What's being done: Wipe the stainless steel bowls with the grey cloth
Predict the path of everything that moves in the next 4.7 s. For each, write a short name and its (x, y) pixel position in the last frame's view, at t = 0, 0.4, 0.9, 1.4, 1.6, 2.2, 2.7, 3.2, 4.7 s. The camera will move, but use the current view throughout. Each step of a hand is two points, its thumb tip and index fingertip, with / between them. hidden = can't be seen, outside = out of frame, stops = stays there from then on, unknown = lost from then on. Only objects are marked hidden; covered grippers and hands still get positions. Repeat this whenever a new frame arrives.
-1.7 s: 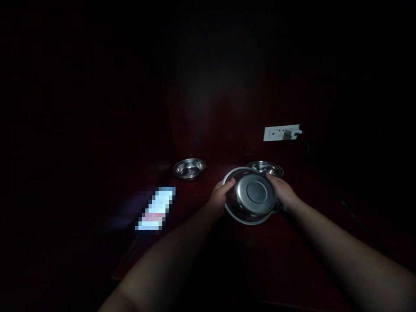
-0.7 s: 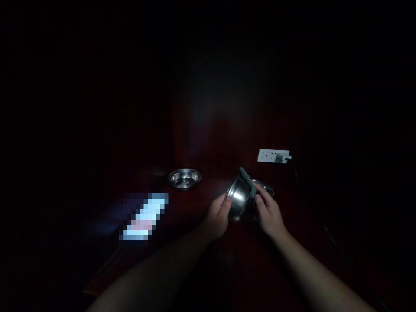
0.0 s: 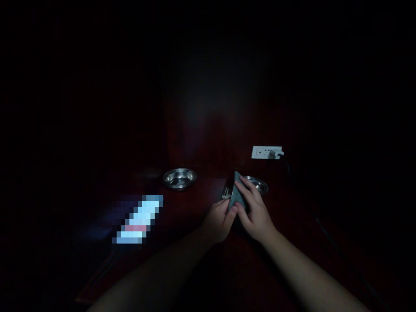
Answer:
deep stainless steel bowl: (229, 193) (229, 194) (232, 198) (237, 205) (236, 202) (232, 202) (234, 203) (236, 201) (231, 195)
grey cloth: (237, 194) (239, 196) (246, 204) (249, 202) (245, 201) (239, 204) (240, 203) (244, 205) (236, 202)
left hand: (237, 206)/(241, 213) (238, 211)/(239, 218) (246, 225)/(241, 225) (249, 236)/(252, 220) (250, 232)/(250, 209) (237, 208)/(241, 207) (240, 213)/(243, 212) (246, 222)/(250, 218) (231, 206)/(235, 198)
right hand: (237, 204)/(236, 182) (239, 202)/(239, 180) (247, 194)/(244, 180) (241, 201)/(242, 180) (236, 212)/(240, 181) (235, 218)/(233, 185) (239, 204)/(235, 183) (243, 200)/(240, 181) (229, 219)/(229, 187)

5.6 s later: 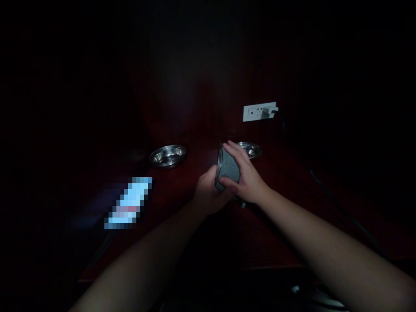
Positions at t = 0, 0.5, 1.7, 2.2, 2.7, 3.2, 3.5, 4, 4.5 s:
grey cloth: (229, 169) (232, 168) (234, 170) (236, 171) (237, 172) (239, 172) (238, 170) (234, 167) (235, 168)
left hand: (237, 189)/(229, 173) (247, 197)/(234, 173) (241, 193)/(232, 178) (240, 192)/(235, 183) (230, 182)/(231, 187) (235, 188)/(232, 189) (237, 188)/(237, 186) (231, 192)/(239, 170) (229, 194)/(238, 179)
right hand: (220, 182)/(224, 146) (224, 174)/(228, 143) (229, 167)/(230, 143) (233, 163)/(231, 143) (233, 161)/(235, 148) (236, 156)/(234, 147) (235, 162)/(232, 144) (226, 180)/(229, 142) (228, 176)/(230, 142)

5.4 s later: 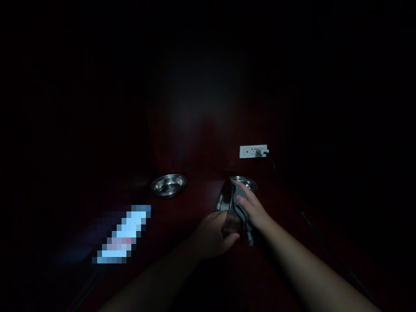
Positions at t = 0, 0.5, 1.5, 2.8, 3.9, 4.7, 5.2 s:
right hand: (236, 195)/(231, 182) (245, 184)/(225, 189) (238, 197)/(233, 180) (241, 190)/(233, 185) stops

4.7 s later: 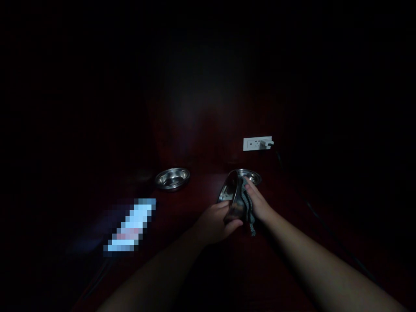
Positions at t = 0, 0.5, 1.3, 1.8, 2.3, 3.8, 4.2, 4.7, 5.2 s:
deep stainless steel bowl: (231, 197) (231, 197) (231, 195) (225, 190) (224, 191) (225, 195) stops
grey cloth: (246, 202) (246, 202) (245, 202) (244, 197) (238, 196) (240, 203) stops
left hand: (242, 224)/(243, 218) (241, 223)/(244, 218) (238, 222)/(238, 219) (234, 217)/(239, 218) (226, 218)/(232, 221) (231, 218)/(230, 223) stops
right hand: (245, 184)/(237, 177) (244, 184)/(237, 176) (241, 186)/(236, 177) (235, 197)/(237, 171) (229, 211)/(238, 171) (236, 193)/(233, 175) stops

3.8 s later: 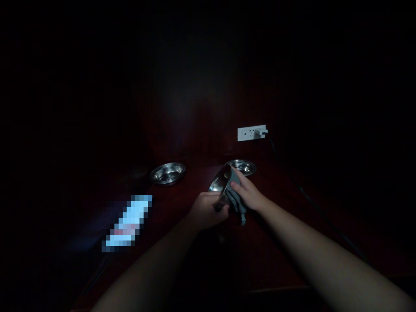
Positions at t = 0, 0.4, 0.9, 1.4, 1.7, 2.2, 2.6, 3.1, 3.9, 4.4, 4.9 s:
grey cloth: (235, 192) (235, 193) (235, 192) (236, 194) (237, 193) (238, 195) (239, 195) (241, 193) (238, 190) (236, 185) (233, 184)
left hand: (226, 207)/(226, 212) (227, 207)/(227, 212) (227, 208)/(227, 212) (227, 207)/(227, 211) (227, 208)/(227, 213) (227, 209)/(229, 213) (229, 209)/(229, 213) (229, 209)/(229, 212) (228, 205)/(227, 209) (231, 205)/(232, 202) (226, 198)/(223, 203)
right hand: (230, 183)/(228, 166) (232, 182)/(228, 166) (232, 182)/(228, 166) (232, 181)/(227, 167) (233, 177)/(226, 169) (235, 173)/(226, 171) (236, 172)/(232, 173) (237, 170)/(235, 175) (233, 173)/(226, 167) (235, 174)/(231, 166) (238, 174)/(227, 164)

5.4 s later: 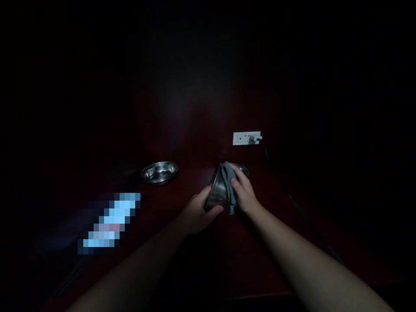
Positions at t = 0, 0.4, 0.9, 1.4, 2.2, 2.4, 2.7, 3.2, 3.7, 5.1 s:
deep stainless steel bowl: (218, 189) (216, 189) (214, 184) (213, 184) (213, 182) (215, 183) (216, 185) (216, 184) (214, 184) (224, 189)
grey cloth: (229, 185) (224, 187) (222, 190) (223, 185) (226, 184) (228, 185) (232, 184) (233, 184) (232, 185) (236, 185)
left hand: (222, 208)/(225, 195) (223, 215)/(225, 190) (218, 211)/(225, 199) (217, 210)/(223, 204) (219, 210)/(227, 208) (222, 212)/(229, 210) (223, 214)/(232, 210) (224, 215)/(237, 205) (223, 214)/(238, 199) (230, 221)/(237, 216)
right hand: (231, 179)/(226, 164) (220, 195)/(222, 166) (222, 185)/(223, 174) (221, 193)/(219, 169) (219, 196)/(222, 164) (222, 193)/(223, 164) (227, 188)/(225, 163) (231, 188)/(227, 163) (228, 192)/(225, 164) (237, 190)/(230, 164)

